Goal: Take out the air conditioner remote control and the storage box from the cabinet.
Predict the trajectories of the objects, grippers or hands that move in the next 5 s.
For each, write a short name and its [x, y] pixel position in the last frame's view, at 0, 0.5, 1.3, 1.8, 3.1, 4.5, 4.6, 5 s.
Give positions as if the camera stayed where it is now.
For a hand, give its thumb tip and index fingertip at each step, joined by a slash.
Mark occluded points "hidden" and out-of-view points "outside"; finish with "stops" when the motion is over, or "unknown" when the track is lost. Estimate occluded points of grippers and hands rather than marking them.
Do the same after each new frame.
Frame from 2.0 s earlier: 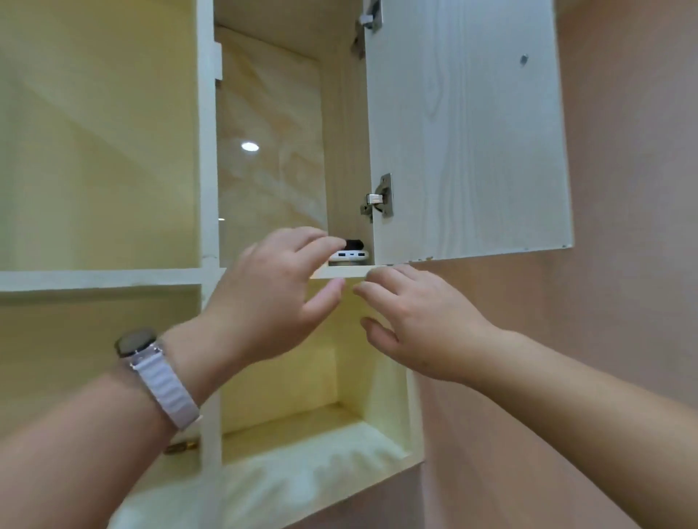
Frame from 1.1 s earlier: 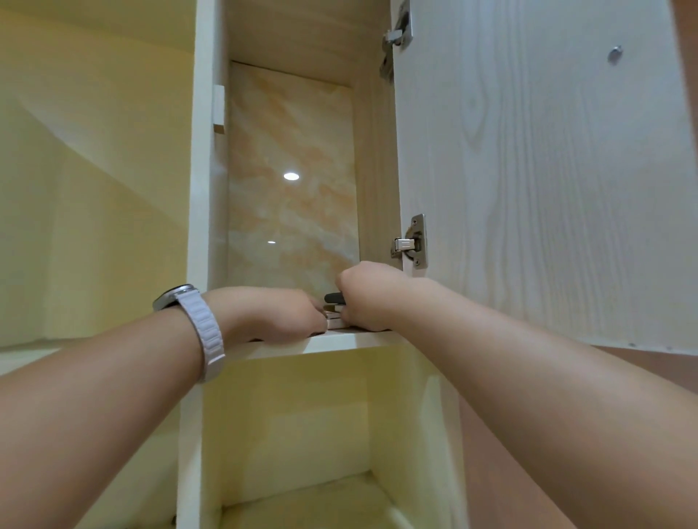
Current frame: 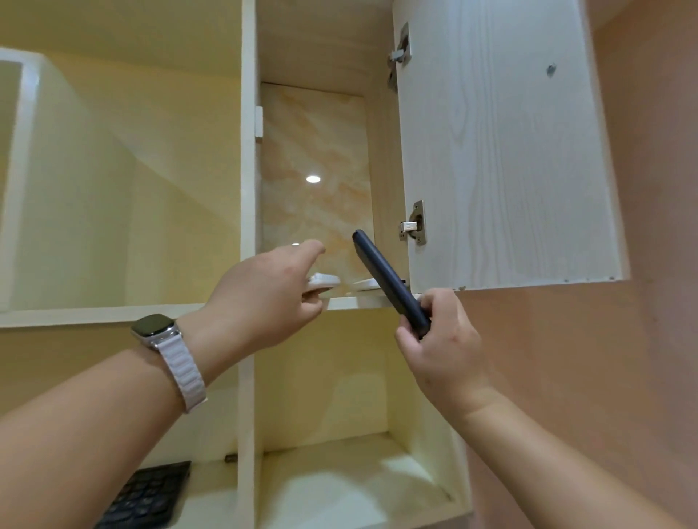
white and red air conditioner remote: [321, 284] [318, 286] [346, 497] outside hidden hidden hidden hidden
flat black storage box: [390, 282] [423, 311] [416, 511] outside hidden hidden hidden hidden
left hand: [320, 286]/[321, 253] [300, 305]/[294, 300] [333, 512]/[347, 501] outside unknown
right hand: [405, 321]/[420, 312] [411, 340]/[420, 320] outside/[439, 509] outside unknown

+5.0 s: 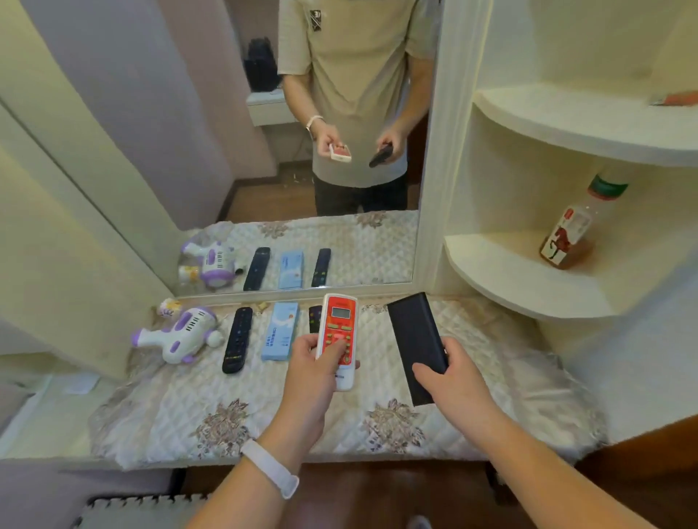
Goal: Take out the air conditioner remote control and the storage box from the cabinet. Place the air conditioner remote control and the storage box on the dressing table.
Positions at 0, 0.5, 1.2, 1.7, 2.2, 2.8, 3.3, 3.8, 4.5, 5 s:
white and red air conditioner remote: [338, 340] [339, 327] [355, 322] [355, 323] [358, 328] [358, 328] hidden hidden hidden hidden
flat black storage box: [419, 347] [401, 322] [391, 317] [392, 323] [394, 324] [394, 324] hidden hidden hidden hidden
left hand: [342, 337]/[333, 337] [341, 321]/[334, 321] [354, 318]/[350, 319] [355, 326]/[353, 322] [341, 342]/[329, 332] outside/[204, 512] outside unknown
right hand: [414, 363]/[419, 346] [399, 331]/[402, 319] [390, 324]/[394, 318] [402, 329]/[404, 327] [386, 311]/[384, 301] [299, 445]/[277, 420] outside unknown

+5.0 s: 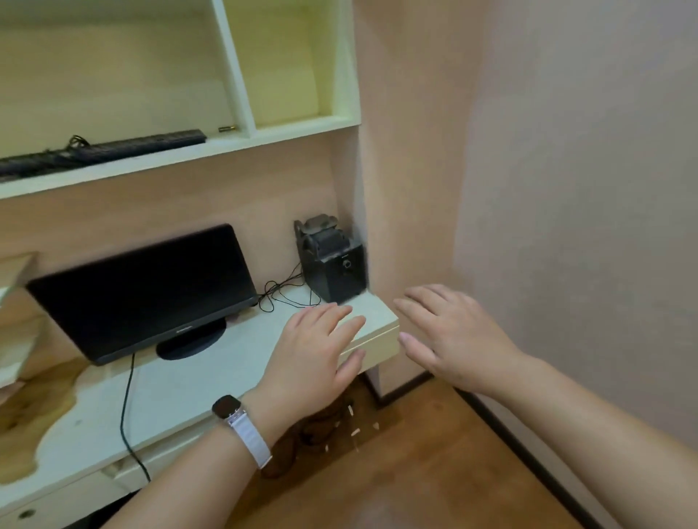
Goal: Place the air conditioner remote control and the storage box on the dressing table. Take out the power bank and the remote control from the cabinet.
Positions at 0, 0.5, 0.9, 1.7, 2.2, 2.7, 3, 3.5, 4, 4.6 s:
left hand: [362, 349]/[359, 322] [289, 229]/[290, 213] [271, 153]/[270, 138] outside outside outside outside outside outside outside
right hand: [402, 334]/[401, 305] [331, 229]/[338, 214] [321, 155]/[326, 142] outside [308, 2]/outside [308, 5]/outside outside outside outside outside

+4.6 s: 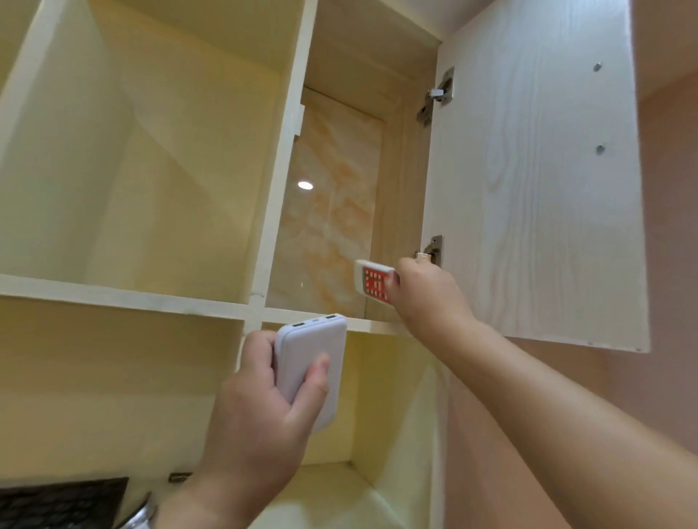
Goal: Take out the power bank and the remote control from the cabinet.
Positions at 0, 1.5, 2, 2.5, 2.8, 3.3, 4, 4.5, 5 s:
white power bank: [311, 373] outside outside hidden hidden hidden hidden hidden hidden
white and red remote control: [378, 282] outside hidden hidden hidden hidden hidden hidden hidden
left hand: [331, 354]/[301, 348] outside outside unknown
right hand: [398, 274]/[402, 285] outside unknown

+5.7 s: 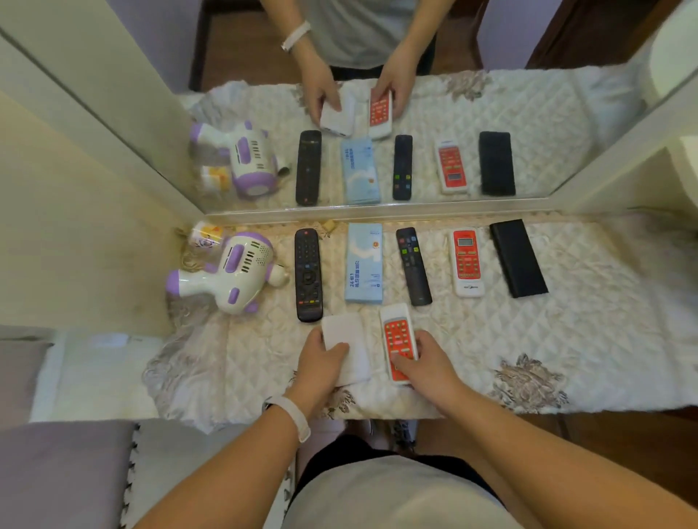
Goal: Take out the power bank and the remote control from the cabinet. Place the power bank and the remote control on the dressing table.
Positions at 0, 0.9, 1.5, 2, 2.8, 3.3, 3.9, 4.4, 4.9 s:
left hand: [344, 345]/[336, 326] [334, 340]/[325, 324] [323, 483]/[301, 462] outside unknown
right hand: [392, 355]/[401, 343] [394, 329]/[397, 311] [361, 423]/[351, 395] outside unknown

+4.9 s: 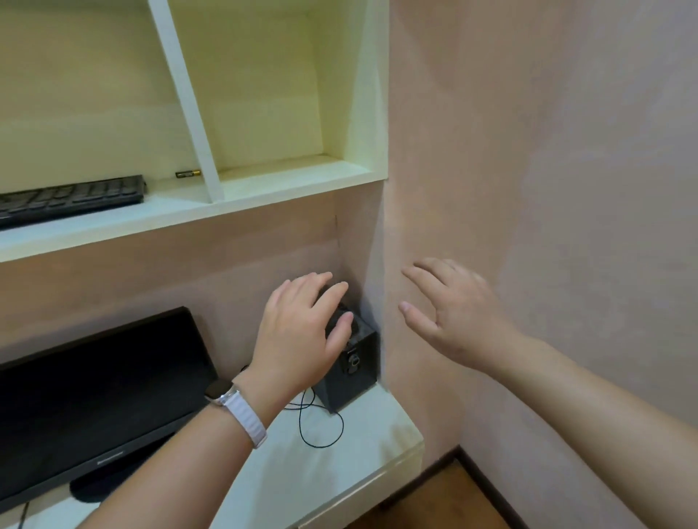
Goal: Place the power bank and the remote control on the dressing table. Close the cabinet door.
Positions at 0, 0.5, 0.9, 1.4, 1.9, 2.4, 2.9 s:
left hand: [342, 314]/[337, 289] [346, 178]/[333, 157] [306, 64]/[294, 22] [257, 32]/outside [251, 28]/outside [250, 27]/outside [246, 27]/outside
right hand: [405, 302]/[411, 275] [421, 145]/[417, 122] outside outside outside outside outside

